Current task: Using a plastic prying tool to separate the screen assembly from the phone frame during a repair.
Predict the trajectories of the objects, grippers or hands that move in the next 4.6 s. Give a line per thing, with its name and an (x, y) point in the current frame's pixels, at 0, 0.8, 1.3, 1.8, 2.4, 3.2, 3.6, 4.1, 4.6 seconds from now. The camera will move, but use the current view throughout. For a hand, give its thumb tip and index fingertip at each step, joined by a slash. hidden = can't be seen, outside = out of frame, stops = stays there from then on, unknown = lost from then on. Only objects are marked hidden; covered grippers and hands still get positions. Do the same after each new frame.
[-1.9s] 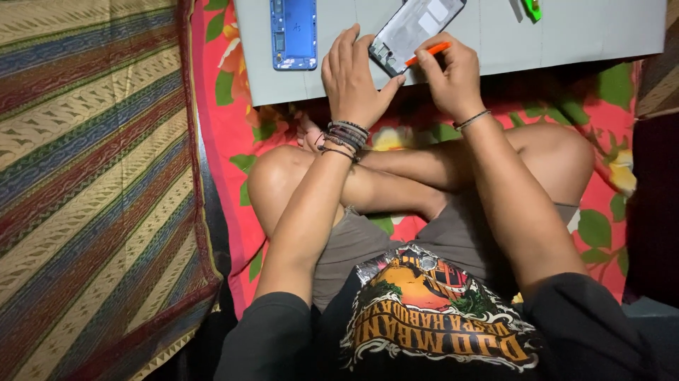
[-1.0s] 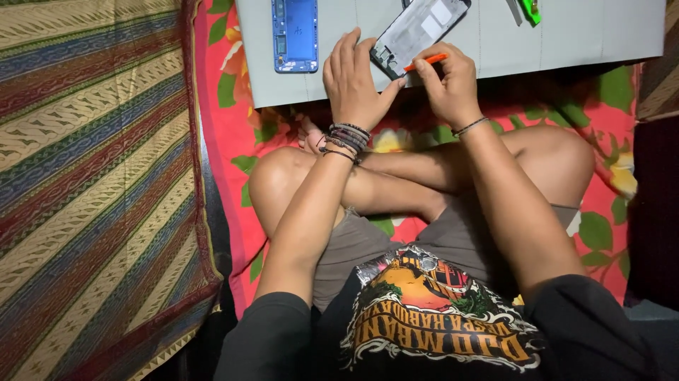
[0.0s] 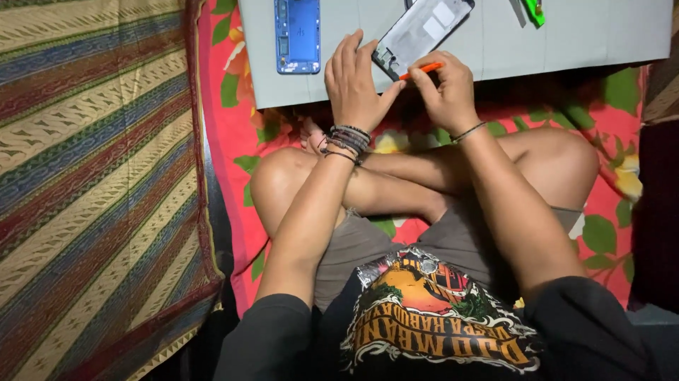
orange plastic prying tool: (421, 70) (434, 57) (428, 60) (429, 59) (420, 69) (421, 65) (430, 58) (421, 67) (422, 68)
right hand: (415, 72)/(414, 73) (430, 57)/(428, 58) (423, 61)/(422, 63) (426, 59)/(424, 57) (413, 70)/(413, 71) (415, 68)/(413, 68) (424, 59)/(421, 61) (415, 70)/(413, 68) (415, 70)/(413, 70)

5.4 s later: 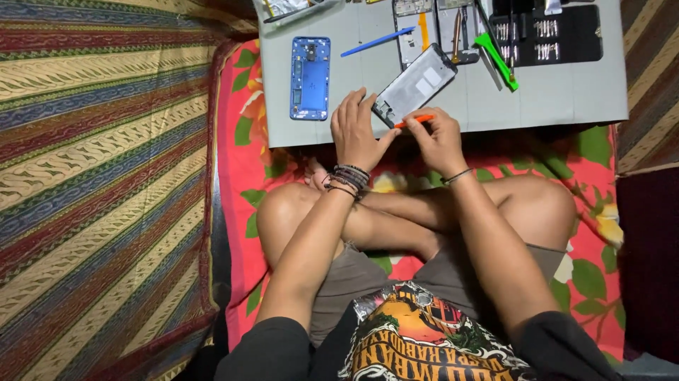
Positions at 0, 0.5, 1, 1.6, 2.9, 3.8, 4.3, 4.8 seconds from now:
right hand: (410, 122)/(407, 121) (420, 116)/(417, 116) (419, 113)/(416, 115) (417, 115)/(415, 115) (420, 116)/(417, 115) (417, 120)/(414, 119) (422, 112)/(419, 111) (414, 120)/(412, 120)

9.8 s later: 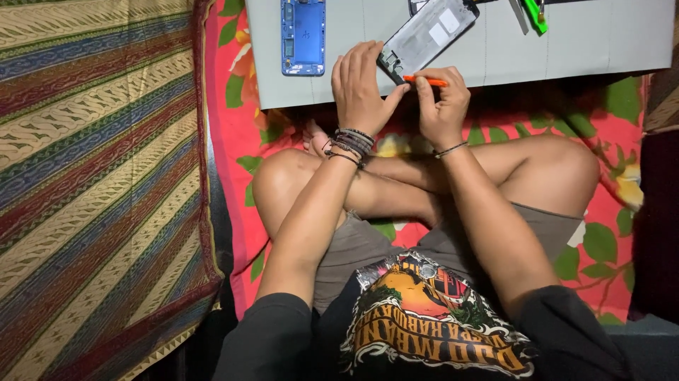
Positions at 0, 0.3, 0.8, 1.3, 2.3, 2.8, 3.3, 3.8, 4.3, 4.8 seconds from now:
orange plastic prying tool: (425, 80) (427, 81) (426, 81) (427, 81) (442, 60) (434, 69) (427, 77) (436, 69) (448, 64) (445, 74)
left hand: (403, 85)/(380, 43) (404, 85)/(380, 44) (403, 85)/(378, 45) (404, 85)/(382, 44) (405, 85)/(380, 42) (404, 84)/(381, 38) (402, 83)/(383, 38) (410, 84)/(382, 43) (413, 89)/(382, 45) (411, 80)/(404, 66)
right hand: (420, 80)/(417, 78) (420, 81)/(416, 79) (420, 81)/(416, 78) (420, 82)/(417, 80) (438, 62)/(432, 59) (430, 71)/(426, 66) (421, 78)/(418, 72) (434, 67)/(428, 66) (447, 62)/(440, 58) (448, 72)/(438, 66)

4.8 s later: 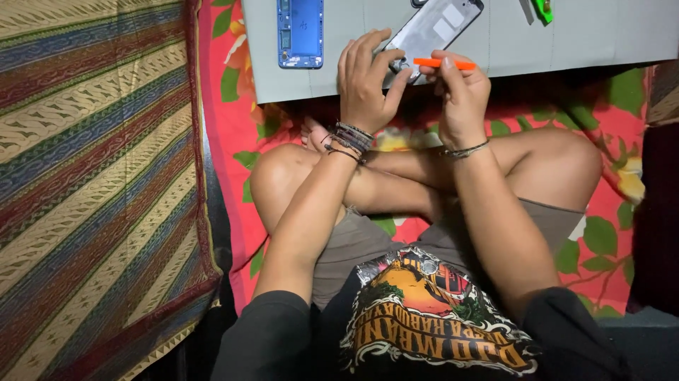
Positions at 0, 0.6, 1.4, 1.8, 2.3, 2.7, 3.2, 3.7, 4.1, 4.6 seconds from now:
orange plastic prying tool: (445, 64) (447, 70) (461, 77) (457, 78) (443, 85) (450, 86) (444, 86) (449, 85) (455, 84) (456, 79)
left hand: (409, 70)/(403, 56) (384, 52)/(384, 53) (414, 78)/(391, 30) (416, 76)/(387, 28) (416, 74)/(414, 74) (391, 55)/(388, 58) (414, 71)/(413, 72) (419, 75)/(417, 57) (418, 68)/(390, 41) (401, 81)/(388, 28)
right hand: (447, 62)/(437, 55) (450, 68)/(439, 62) (460, 77)/(456, 63) (471, 72)/(451, 66) (453, 78)/(433, 75) (464, 75)/(442, 76) (455, 80)/(437, 77) (461, 77)/(442, 74) (461, 84)/(450, 72) (450, 87)/(449, 64)

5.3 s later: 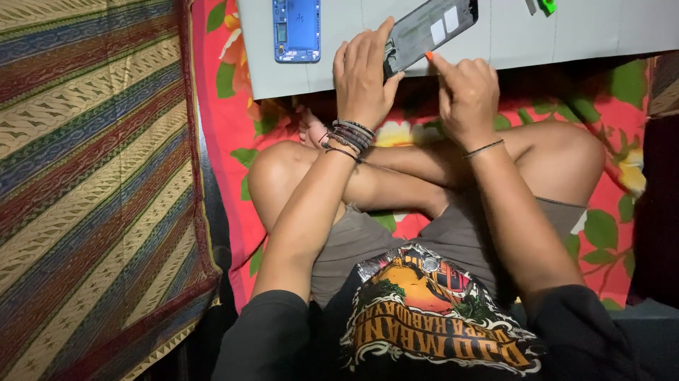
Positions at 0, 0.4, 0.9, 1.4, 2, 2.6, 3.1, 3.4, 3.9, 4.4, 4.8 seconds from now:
orange plastic prying tool: (445, 74) (438, 75) (446, 77) (463, 62) (448, 70) (458, 63) (464, 60) (455, 66) (453, 69) (428, 85) (426, 86)
right hand: (444, 74)/(431, 56) (436, 80)/(424, 55) (441, 93)/(427, 75) (465, 57)/(459, 41) (446, 64)/(443, 50) (456, 54)/(456, 51) (460, 52)/(461, 48) (448, 58)/(449, 55) (448, 63)/(446, 57) (424, 78)/(424, 71) (421, 77)/(422, 73)

